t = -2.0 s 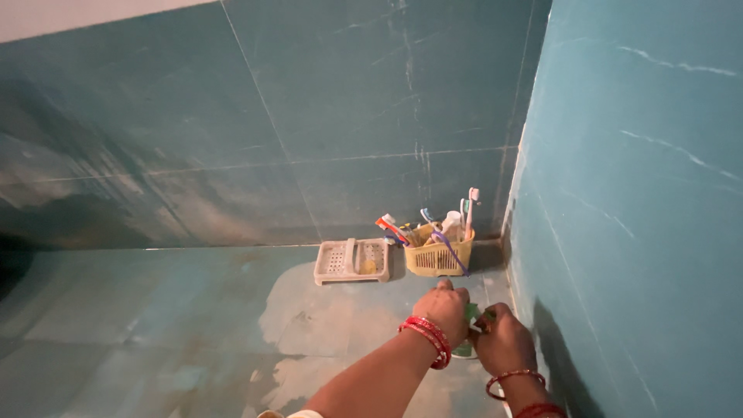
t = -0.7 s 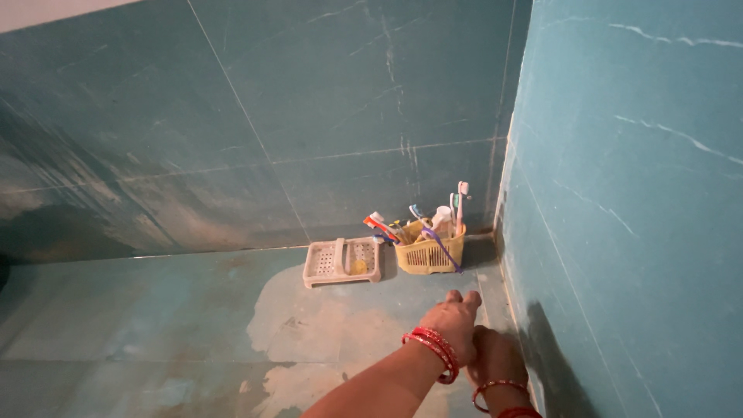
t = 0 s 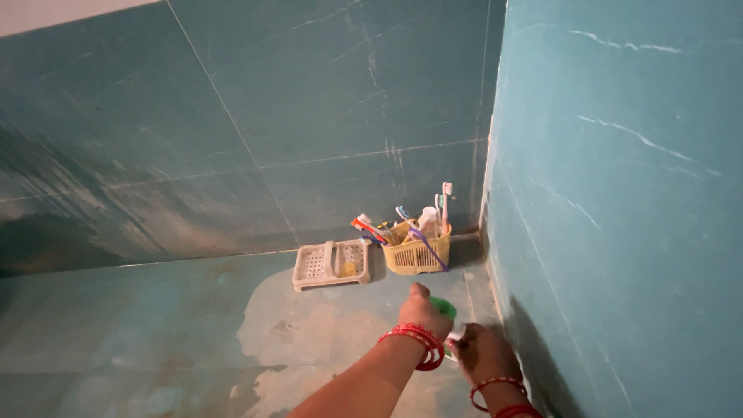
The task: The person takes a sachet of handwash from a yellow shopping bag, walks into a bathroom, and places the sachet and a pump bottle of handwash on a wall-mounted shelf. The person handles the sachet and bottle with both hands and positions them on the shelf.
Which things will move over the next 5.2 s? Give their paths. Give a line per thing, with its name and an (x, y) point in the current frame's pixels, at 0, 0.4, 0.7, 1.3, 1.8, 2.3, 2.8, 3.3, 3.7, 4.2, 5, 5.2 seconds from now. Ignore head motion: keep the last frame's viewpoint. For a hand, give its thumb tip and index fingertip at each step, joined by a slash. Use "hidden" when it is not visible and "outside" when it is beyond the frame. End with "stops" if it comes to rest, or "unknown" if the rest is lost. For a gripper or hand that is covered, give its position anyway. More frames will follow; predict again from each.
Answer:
white Dettol pump bottle with green pump: (447, 334) (454, 334) (472, 314) (470, 319) (460, 316) (458, 321) (461, 320) (460, 315) (464, 315) (457, 316) stops
green and white Dettol handwash sachet: hidden hidden hidden hidden (471, 320) (481, 299) (496, 353) (473, 287) (469, 286) hidden hidden hidden
left hand: (446, 319)/(423, 291) (456, 317)/(438, 289) (477, 308)/(460, 279) (476, 307)/(461, 275) (474, 295)/(449, 286) (464, 292)/(443, 286) (464, 290)/(440, 278) (461, 285)/(440, 274) (466, 288)/(447, 280) (461, 297)/(444, 283) stops
right hand: (450, 342)/(461, 341) (458, 343)/(469, 334) (473, 321)/(485, 317) (471, 320)/(483, 312) (468, 330)/(479, 315) (483, 301)/(488, 289) (479, 299)/(488, 287) (482, 292)/(480, 284) (477, 295)/(480, 282) (476, 300)/(471, 295) (469, 298)/(469, 276) (467, 300)/(468, 287)

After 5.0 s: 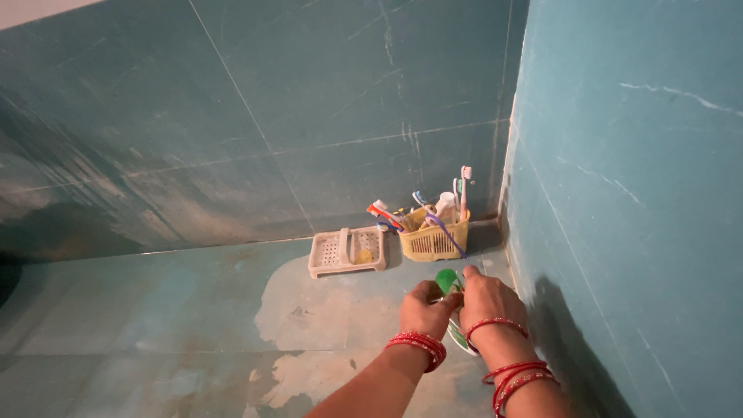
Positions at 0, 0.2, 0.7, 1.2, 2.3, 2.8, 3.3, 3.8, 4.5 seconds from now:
green and white Dettol handwash sachet: hidden hidden (472, 310) (479, 349) (478, 352) (481, 353) (480, 357) (487, 360) (496, 365)
left hand: (456, 296)/(444, 287) (458, 301)/(447, 287) (458, 305)/(445, 292) (450, 318)/(439, 287) (443, 331)/(439, 290) stops
right hand: (471, 303)/(470, 279) (468, 306)/(470, 291) (471, 312)/(473, 296) (459, 318)/(462, 289) (451, 304)/(468, 284) (449, 307)/(470, 288) (451, 308)/(469, 288) (452, 311)/(475, 295) (459, 311)/(483, 299)

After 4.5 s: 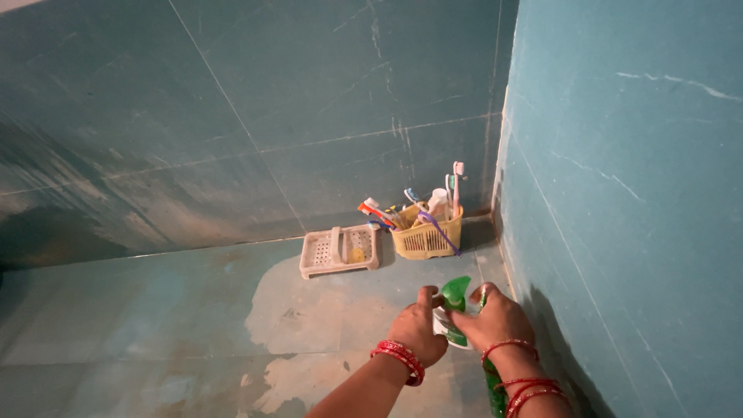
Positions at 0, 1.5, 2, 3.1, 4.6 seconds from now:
left hand: (437, 338)/(433, 291) (443, 338)/(441, 293) (443, 343)/(441, 296) (446, 339)/(445, 294) (451, 318)/(439, 302)

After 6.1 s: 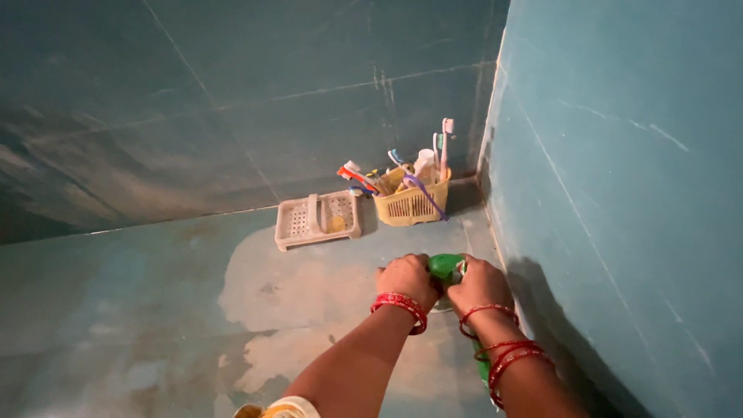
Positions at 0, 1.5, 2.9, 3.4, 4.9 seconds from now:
white Dettol pump bottle with green pump: (441, 290) (422, 228) (406, 204) (406, 202) (414, 187)
green and white Dettol handwash sachet: (478, 346) (505, 275) (528, 262) (533, 250) (539, 177)
left hand: (439, 288)/(428, 274) (433, 225)/(421, 171) (415, 180)/(394, 135) (413, 181)/(393, 135) (420, 159)/(403, 115)
right hand: (457, 284)/(456, 265) (452, 185)/(465, 177) (498, 191)/(510, 129) (511, 182)/(514, 178) (553, 137)/(548, 128)

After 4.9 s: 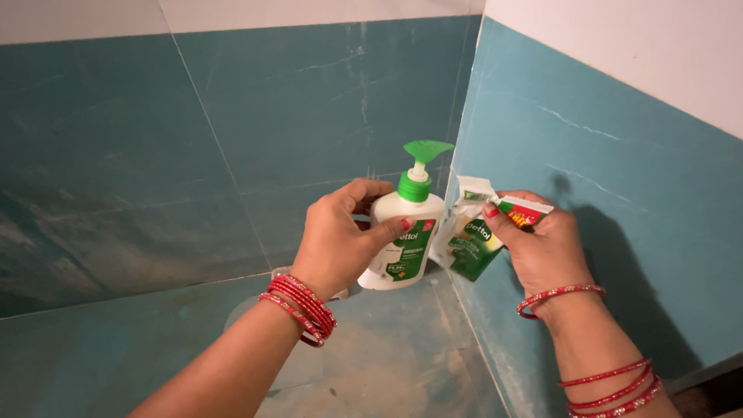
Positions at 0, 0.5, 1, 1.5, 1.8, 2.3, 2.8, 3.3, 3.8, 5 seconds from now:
white Dettol pump bottle with green pump: (402, 239) (396, 238) (394, 242) (410, 240) (417, 245) (410, 247) (422, 231) (422, 203) (405, 196) outside
green and white Dettol handwash sachet: (479, 235) (495, 246) (496, 251) (512, 226) (512, 220) (504, 223) (502, 218) (505, 199) (490, 198) (627, 35)
left hand: (406, 221)/(394, 192) (398, 218)/(387, 188) (398, 226)/(384, 196) (411, 226)/(399, 194) (417, 231)/(406, 199) (408, 232)/(401, 200) (415, 218)/(410, 184) (418, 192)/(411, 160) (400, 185)/(392, 152) outside
right hand: (487, 210)/(484, 203) (507, 216)/(517, 189) (493, 219)/(496, 207) (509, 201)/(509, 186) (509, 197)/(522, 171) (507, 200)/(513, 179) (507, 206)/(524, 189) (514, 184)/(535, 169) (498, 188)/(513, 175) outside

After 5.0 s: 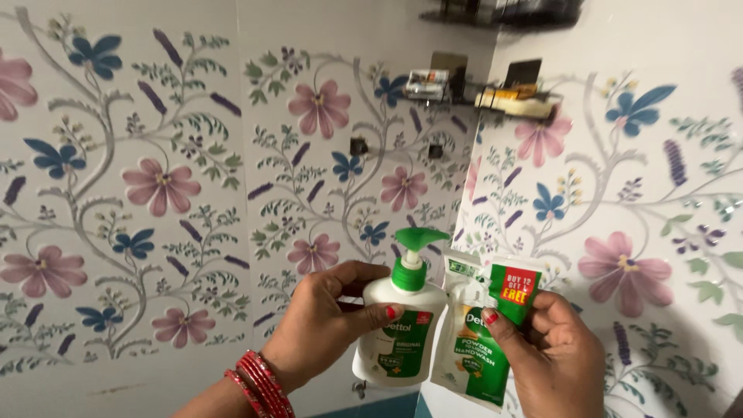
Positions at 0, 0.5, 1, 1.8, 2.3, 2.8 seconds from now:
white Dettol pump bottle with green pump: (399, 326) (383, 246) (362, 177) (411, 40) outside outside
green and white Dettol handwash sachet: (479, 329) (474, 256) (450, 192) (490, 64) outside outside
left hand: (391, 313)/(388, 278) (369, 217)/(373, 190) (351, 142)/(359, 126) outside outside outside
right hand: (494, 319)/(505, 302) (487, 240)/(500, 225) (457, 172)/(471, 155) (493, 37)/(499, 22) outside outside

